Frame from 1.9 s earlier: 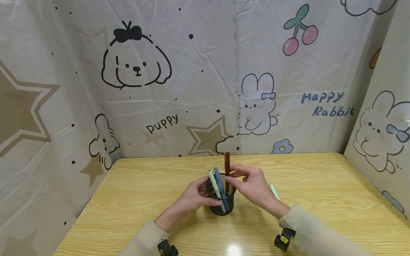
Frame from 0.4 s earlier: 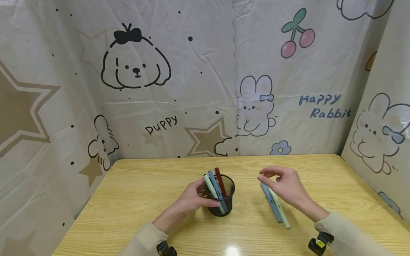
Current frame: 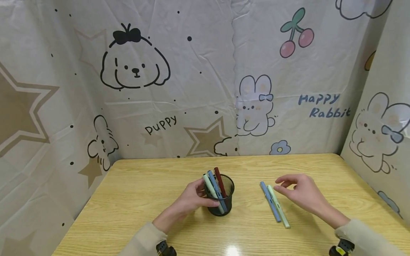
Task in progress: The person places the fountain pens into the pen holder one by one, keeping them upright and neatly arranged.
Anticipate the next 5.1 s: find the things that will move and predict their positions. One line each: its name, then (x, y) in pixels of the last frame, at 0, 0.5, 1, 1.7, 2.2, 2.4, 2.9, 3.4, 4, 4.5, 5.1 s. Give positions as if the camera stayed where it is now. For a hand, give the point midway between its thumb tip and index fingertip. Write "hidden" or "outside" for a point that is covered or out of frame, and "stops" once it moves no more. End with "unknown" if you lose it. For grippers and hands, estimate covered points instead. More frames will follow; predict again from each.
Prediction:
mint green fountain pen: (279, 206) (279, 206) (279, 206) (281, 204) (289, 204) (290, 204) (292, 203) (294, 205) (294, 206) (297, 203) (294, 201)
right hand: (271, 183) (278, 192) (276, 200) (278, 202) (286, 203) (285, 202) (287, 203) (287, 205) (288, 204) (290, 202) (286, 199)

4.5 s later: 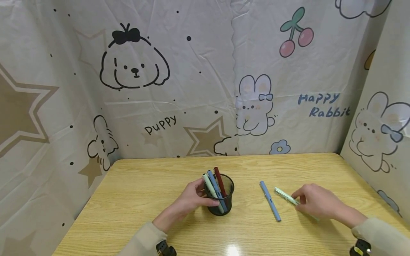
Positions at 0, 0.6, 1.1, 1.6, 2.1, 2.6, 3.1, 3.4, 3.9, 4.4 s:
mint green fountain pen: (297, 203) (293, 201) (284, 196) (276, 190) (266, 185) (257, 183) (247, 177) (241, 174) (229, 172) (222, 178)
right hand: (290, 201) (286, 199) (278, 192) (271, 185) (263, 183) (254, 181) (244, 175) (238, 173) (227, 171) (221, 178)

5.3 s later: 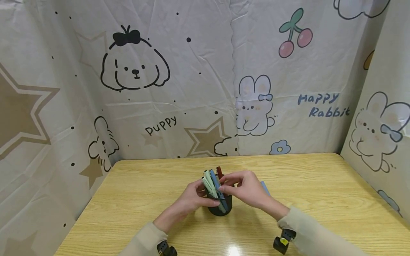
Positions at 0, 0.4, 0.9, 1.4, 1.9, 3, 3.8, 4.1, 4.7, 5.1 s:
blue fountain pen: (267, 191) (267, 191) (267, 191) (267, 191) (272, 200) stops
right hand: (219, 184) (236, 180) (258, 183) (267, 191) (269, 198) (270, 201) stops

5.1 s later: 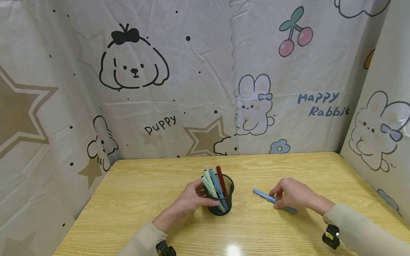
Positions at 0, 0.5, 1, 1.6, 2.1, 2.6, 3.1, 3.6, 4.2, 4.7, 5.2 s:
blue fountain pen: (275, 201) (276, 202) (273, 197) (268, 190) (262, 188) (254, 183) (246, 177) (235, 170) (225, 173) (222, 179) (218, 189)
right hand: (269, 202) (269, 203) (266, 196) (262, 188) (257, 185) (250, 181) (243, 174) (232, 170) (222, 172) (219, 178) (219, 182)

